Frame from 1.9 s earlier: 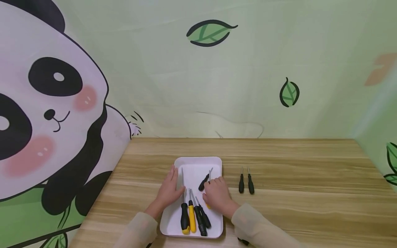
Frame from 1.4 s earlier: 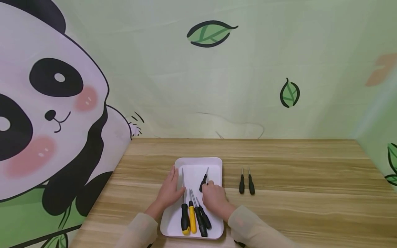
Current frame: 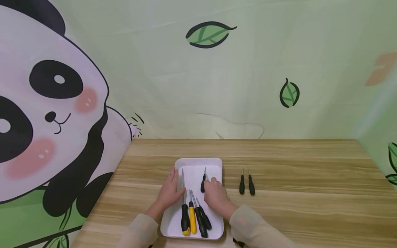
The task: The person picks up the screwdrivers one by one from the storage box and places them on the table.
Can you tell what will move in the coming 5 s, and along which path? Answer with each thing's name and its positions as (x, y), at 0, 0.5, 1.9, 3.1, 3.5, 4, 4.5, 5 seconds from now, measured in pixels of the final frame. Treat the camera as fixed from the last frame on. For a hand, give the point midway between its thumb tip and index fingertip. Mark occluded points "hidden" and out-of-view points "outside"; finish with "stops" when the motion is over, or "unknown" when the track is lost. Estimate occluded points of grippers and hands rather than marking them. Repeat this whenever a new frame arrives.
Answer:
yellow-handled screwdriver: (210, 188) (207, 185) (219, 179) (237, 175) (245, 174) (252, 175) (256, 177) (258, 179)
right hand: (204, 185) (204, 180) (214, 173) (231, 169) (238, 168) (245, 168) (249, 169) (251, 172)

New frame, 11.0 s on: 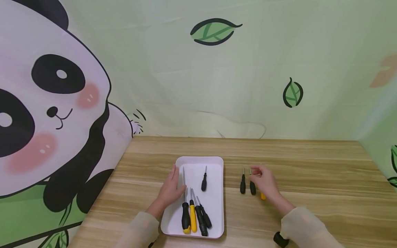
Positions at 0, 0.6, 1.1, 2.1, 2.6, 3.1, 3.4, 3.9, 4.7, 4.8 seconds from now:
right hand: (244, 168) (237, 169) (230, 171) (221, 173) (218, 174) (214, 173) (211, 174) (206, 173) (202, 170) (201, 171)

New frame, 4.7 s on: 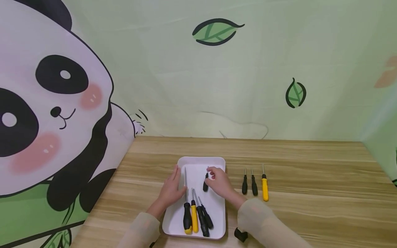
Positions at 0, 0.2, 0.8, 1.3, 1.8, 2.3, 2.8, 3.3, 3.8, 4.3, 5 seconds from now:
small black screwdriver: (207, 179) (207, 179) (207, 179) (207, 179) (206, 179) (207, 179) (206, 178) (207, 178) (207, 177) (206, 172) (209, 171)

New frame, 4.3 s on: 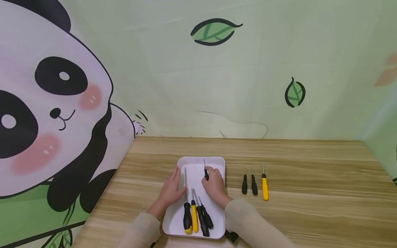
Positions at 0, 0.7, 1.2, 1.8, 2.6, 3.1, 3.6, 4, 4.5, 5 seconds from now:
small black screwdriver: (206, 172) (209, 171) (212, 171) (218, 171) (230, 171) (238, 171) (245, 172) (250, 172) (256, 172) (263, 173)
right hand: (202, 169) (204, 167) (207, 168) (213, 168) (225, 169) (232, 168) (239, 170) (243, 170) (249, 170) (255, 170)

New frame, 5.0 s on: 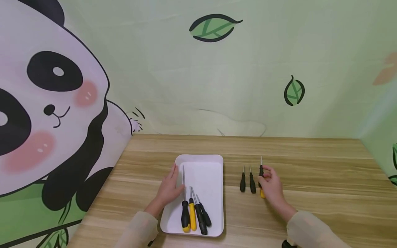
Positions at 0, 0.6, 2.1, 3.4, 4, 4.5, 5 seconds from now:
small black screwdriver: (261, 171) (267, 172) (273, 179) stops
right hand: (253, 168) (258, 169) (265, 173) (262, 175) (262, 176) (262, 175) (263, 171)

